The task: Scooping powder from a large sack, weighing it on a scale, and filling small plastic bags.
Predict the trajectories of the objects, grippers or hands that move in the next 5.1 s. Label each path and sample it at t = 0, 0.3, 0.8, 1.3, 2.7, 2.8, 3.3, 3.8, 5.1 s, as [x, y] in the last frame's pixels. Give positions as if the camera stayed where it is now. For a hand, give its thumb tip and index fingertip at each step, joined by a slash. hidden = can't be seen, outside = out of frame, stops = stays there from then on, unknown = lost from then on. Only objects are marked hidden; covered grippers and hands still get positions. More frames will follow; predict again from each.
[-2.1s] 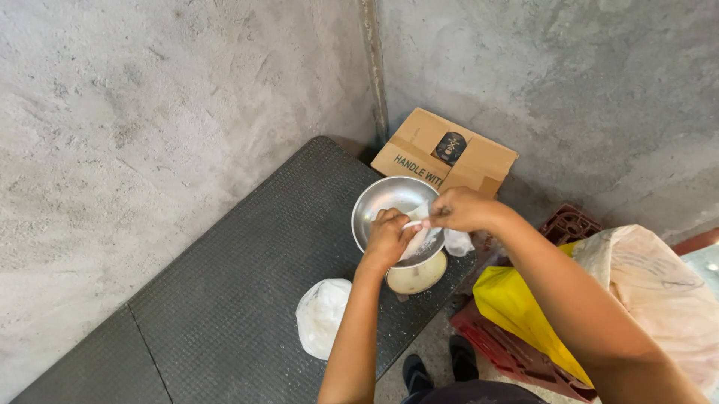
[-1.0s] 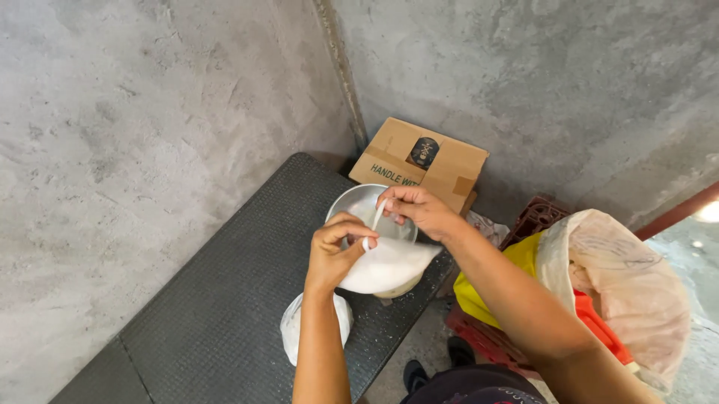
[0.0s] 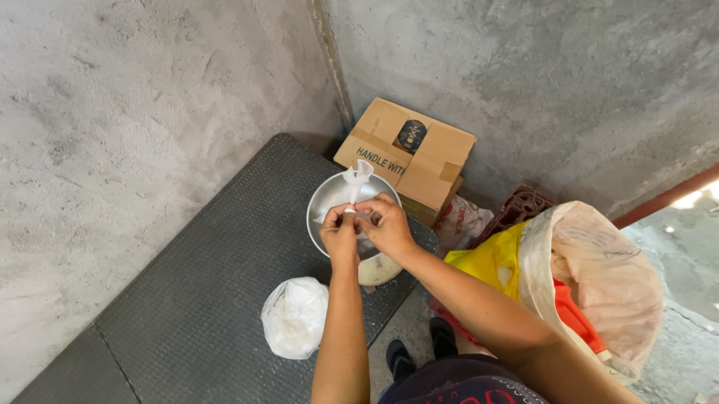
small plastic bag of white powder: [358, 228] [358, 232] [363, 230] [363, 225] [356, 233] [356, 233] [356, 233] [356, 233] [297, 322]
left hand: [350, 209]/[353, 207] [347, 210]/[350, 209] [350, 218]/[346, 218] [344, 205]/[348, 209] [369, 311]/[340, 294] [390, 332]/[359, 315] [463, 368]/[429, 342] [362, 293]/[342, 277] [280, 355]/[268, 358]
right hand: [359, 220]/[357, 207] [356, 221]/[355, 219] [359, 208]/[358, 204] [355, 206]/[355, 204] [465, 298]/[459, 282] [491, 313]/[483, 297] [526, 342]/[516, 325] [422, 272]/[418, 264] [305, 277]/[309, 276]

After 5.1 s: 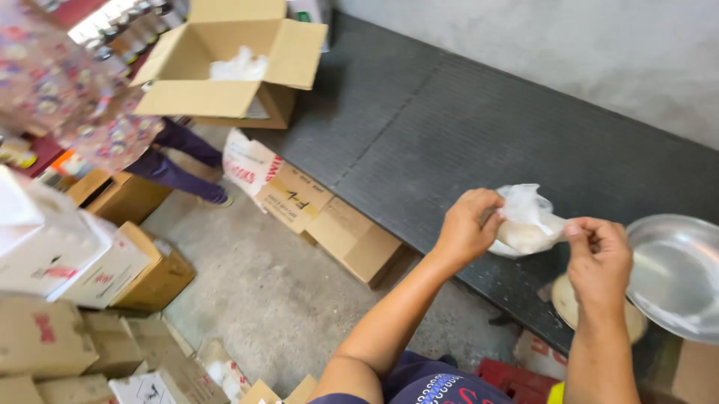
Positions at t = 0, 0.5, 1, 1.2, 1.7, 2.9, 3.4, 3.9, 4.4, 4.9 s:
small plastic bag of white powder: [526, 224] [329, 203] [269, 187] [258, 165] [228, 98] [246, 103] hidden hidden hidden hidden
left hand: [504, 216]/[500, 205] [292, 205]/[286, 198] [229, 184]/[224, 177] [222, 163]/[217, 155] [195, 94]/[193, 88] [230, 96]/[232, 94] [244, 91]/[242, 79] [301, 122]/[302, 109] [340, 164]/[347, 155] [420, 197]/[429, 188]
right hand: [574, 223]/[574, 226] [364, 186]/[364, 185] [303, 170]/[303, 171] [290, 148]/[290, 149] [254, 87]/[256, 87] [256, 100]/[257, 96] [259, 97]/[268, 83] [313, 131]/[328, 118] [339, 176]/[359, 170] [421, 221]/[442, 215]

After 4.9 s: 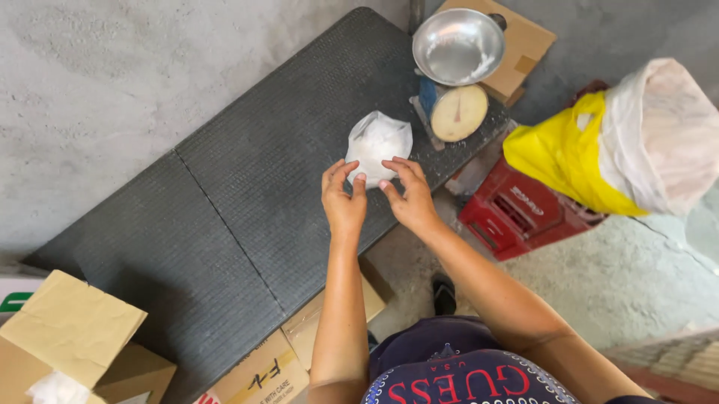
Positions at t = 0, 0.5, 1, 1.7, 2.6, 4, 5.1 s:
empty clear plastic bag: hidden hidden hidden hidden [457, 96] [565, 131] [559, 122]
left hand: [360, 175]/[355, 163] [381, 144]/[378, 134] [387, 156]/[386, 147] [360, 144]/[359, 143] [401, 112]/[394, 114] [562, 125]/[557, 128] [536, 138]/[533, 143]
right hand: [382, 183]/[384, 162] [419, 145]/[418, 129] [421, 140]/[418, 125] [415, 138]/[413, 124] [491, 81]/[487, 83] [566, 126]/[563, 124] [578, 133]/[570, 133]

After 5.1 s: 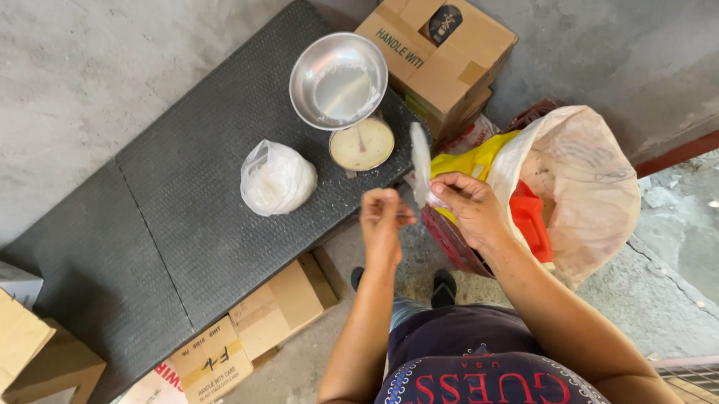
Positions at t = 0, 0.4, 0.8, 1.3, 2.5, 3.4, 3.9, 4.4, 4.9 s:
empty clear plastic bag: [422, 171] [434, 189] [430, 192] [420, 198] [407, 210] [358, 109] [336, 94] [342, 97] [347, 100]
left hand: [390, 191]/[390, 195] [420, 195]/[421, 199] [420, 195]/[420, 197] [382, 190]/[385, 189] [382, 199]/[384, 186] [328, 128]/[308, 77] [309, 107]/[303, 91] [301, 104]/[305, 88] [310, 111]/[309, 83]
right hand: [440, 186]/[435, 184] [439, 197]/[435, 195] [435, 199]/[435, 192] [456, 174]/[448, 168] [445, 209]/[439, 187] [389, 111]/[370, 97] [350, 91]/[332, 66] [350, 77]/[335, 64] [364, 96]/[353, 77]

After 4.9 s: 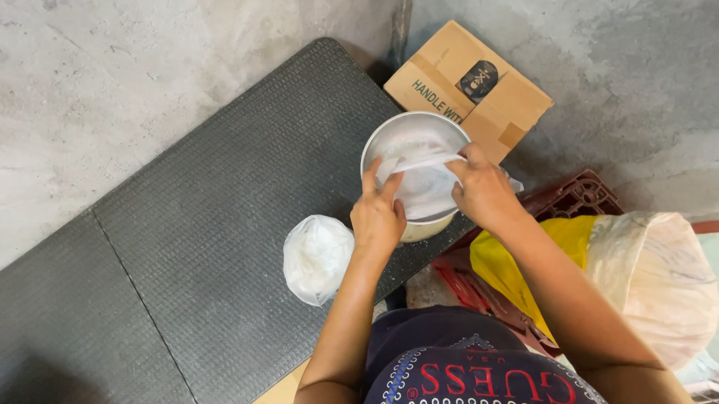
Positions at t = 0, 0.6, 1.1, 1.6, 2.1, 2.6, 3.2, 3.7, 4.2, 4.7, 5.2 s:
red plastic scoop: [606, 311] [606, 311] [606, 311] [675, 316] [672, 336] [646, 357] [581, 333] [595, 310] [658, 337] [687, 338] [669, 330]
large yellow and white sack of powder: [624, 281] [624, 281] [603, 288] [584, 290] [595, 304] [600, 294] [605, 296] [604, 297] [591, 292] [588, 294] [567, 266]
left hand: [396, 204]/[401, 174] [434, 211]/[428, 183] [683, 335]/[671, 290] [610, 323]/[614, 300] [602, 347]/[602, 332] [637, 357]/[637, 340] [654, 368]/[651, 351] [638, 353]/[636, 339] [624, 340]/[622, 328] [600, 334]/[597, 322] [559, 318]/[557, 315]
right hand: [459, 190]/[446, 167] [521, 235]/[511, 207] [635, 347]/[650, 308] [706, 330]/[706, 308] [692, 350]/[695, 340] [669, 354]/[655, 345] [584, 334]/[588, 322] [605, 307]/[593, 303] [665, 337]/[658, 335] [655, 331]/[667, 313] outside

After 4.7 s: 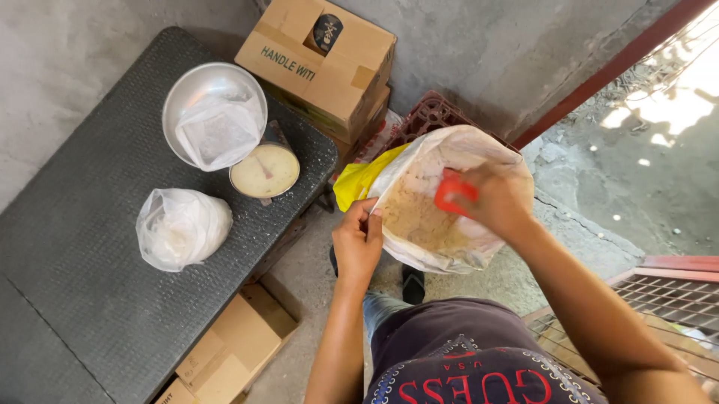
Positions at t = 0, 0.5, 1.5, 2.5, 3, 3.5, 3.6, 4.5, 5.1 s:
red plastic scoop: [455, 193] [436, 190] [404, 190] [449, 209] [434, 201] [417, 180] [418, 177] [468, 209] [446, 200]
large yellow and white sack of powder: [444, 196] [427, 184] [428, 183] [425, 198] [426, 194] [434, 191] [432, 190] [425, 193] [424, 196]
left hand: [377, 211]/[375, 201] [350, 209]/[349, 208] [349, 222]/[348, 223] [365, 233]/[364, 231] [369, 227]/[365, 225] [364, 216]/[360, 216] stops
right hand: [453, 200]/[461, 183] [492, 128]/[503, 130] [372, 215]/[372, 212] [448, 196]/[441, 195] [439, 202]/[437, 190] [425, 193]/[414, 186] [423, 184]/[422, 169] [472, 191]/[470, 176] [457, 207]/[460, 185]

